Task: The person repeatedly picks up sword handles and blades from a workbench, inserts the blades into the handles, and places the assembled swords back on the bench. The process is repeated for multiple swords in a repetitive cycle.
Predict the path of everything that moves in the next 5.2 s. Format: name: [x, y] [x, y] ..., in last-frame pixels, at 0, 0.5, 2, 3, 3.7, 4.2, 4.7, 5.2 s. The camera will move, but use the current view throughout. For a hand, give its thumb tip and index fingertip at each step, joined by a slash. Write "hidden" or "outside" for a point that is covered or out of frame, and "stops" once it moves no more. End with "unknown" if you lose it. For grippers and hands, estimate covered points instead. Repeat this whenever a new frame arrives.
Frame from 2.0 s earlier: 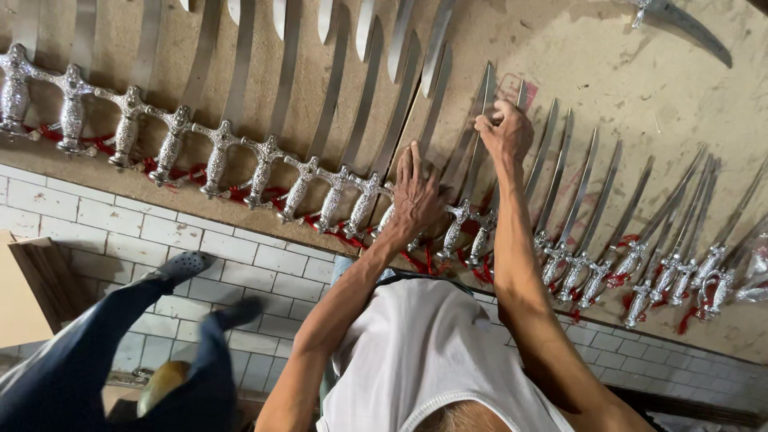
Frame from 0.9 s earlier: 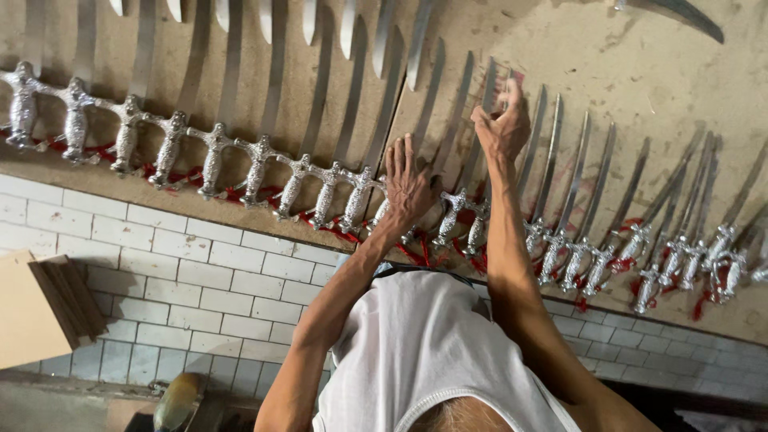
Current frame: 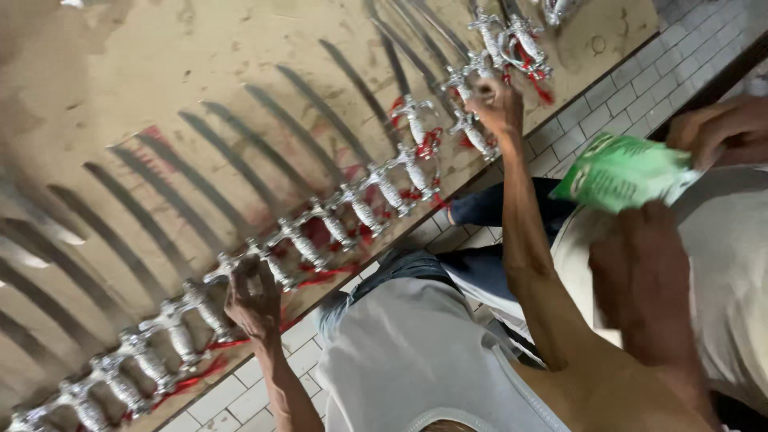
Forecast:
curved sword with silver hilt and red tassel: [514, 17] [514, 28] [261, 219] [180, 284] [169, 303] [168, 300] [295, 314] [190, 261]
left hand: [262, 261]/[254, 258] [364, 236]/[358, 229] [296, 263]/[270, 234] [193, 304]/[150, 285] [180, 314]/[143, 300] [182, 313]/[155, 297] [290, 305]/[283, 290] outside
right hand: [465, 99]/[472, 85] [517, 38]/[521, 27] [197, 146]/[204, 170] [257, 250]/[254, 242] [299, 282]/[259, 283] [301, 276]/[292, 288] [306, 261]/[276, 253] [279, 244]/[259, 233]

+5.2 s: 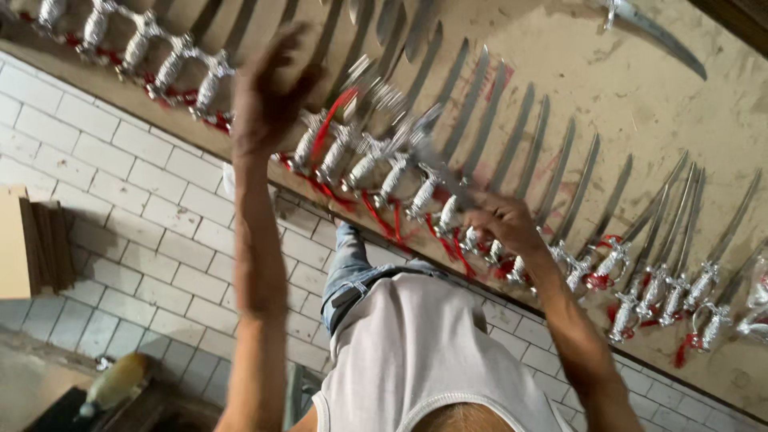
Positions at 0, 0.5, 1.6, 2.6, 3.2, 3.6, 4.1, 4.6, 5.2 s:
curved sword with silver hilt and red tassel: [422, 152] outside outside outside outside [466, 16] stops
curved sword with silver hilt and red tassel: [727, 294] [727, 294] [727, 294] [727, 294] [727, 294] [727, 294] [727, 294] [707, 308] [717, 274]
left hand: [321, 80]/[306, 43] [333, 205]/[340, 195] [328, 171]/[335, 163] [329, 174]/[333, 165] [327, 172]/[332, 161] [341, 187]/[343, 175] [467, 242]/[469, 237] [517, 281]/[517, 269] [509, 273]/[507, 258]
right hand: [472, 213]/[466, 193] [478, 28]/[487, 19] [460, 39]/[474, 35] [460, 37]/[477, 25] [472, 38]/[489, 18] [509, 152]/[520, 140] [645, 277]/[657, 269] [675, 314]/[686, 322] [676, 301]/[662, 272]

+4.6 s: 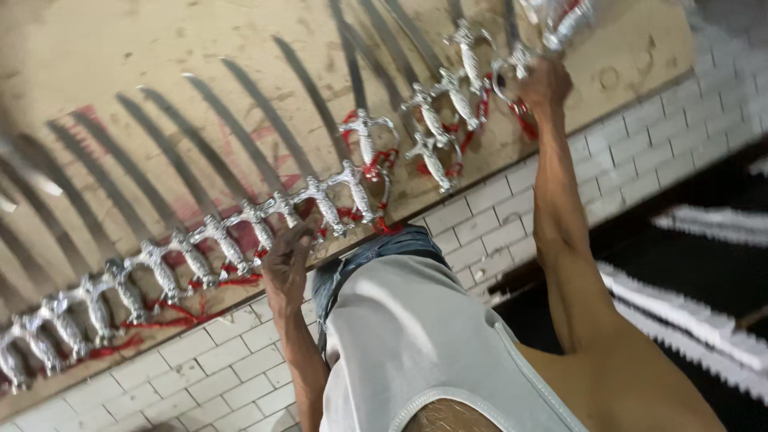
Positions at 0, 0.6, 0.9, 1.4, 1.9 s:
curved sword with silver hilt and red tassel: [516, 43] [416, 53] [180, 197] outside [28, 337]
left hand: [307, 238]/[304, 224] [272, 255]/[270, 237] [245, 240]/[245, 244] [111, 375]/[126, 370] [94, 337]/[120, 321]
right hand: [509, 72]/[525, 67] [434, 105]/[402, 91] [252, 220]/[236, 227] [172, 334]/[154, 329] [210, 287]/[203, 286]

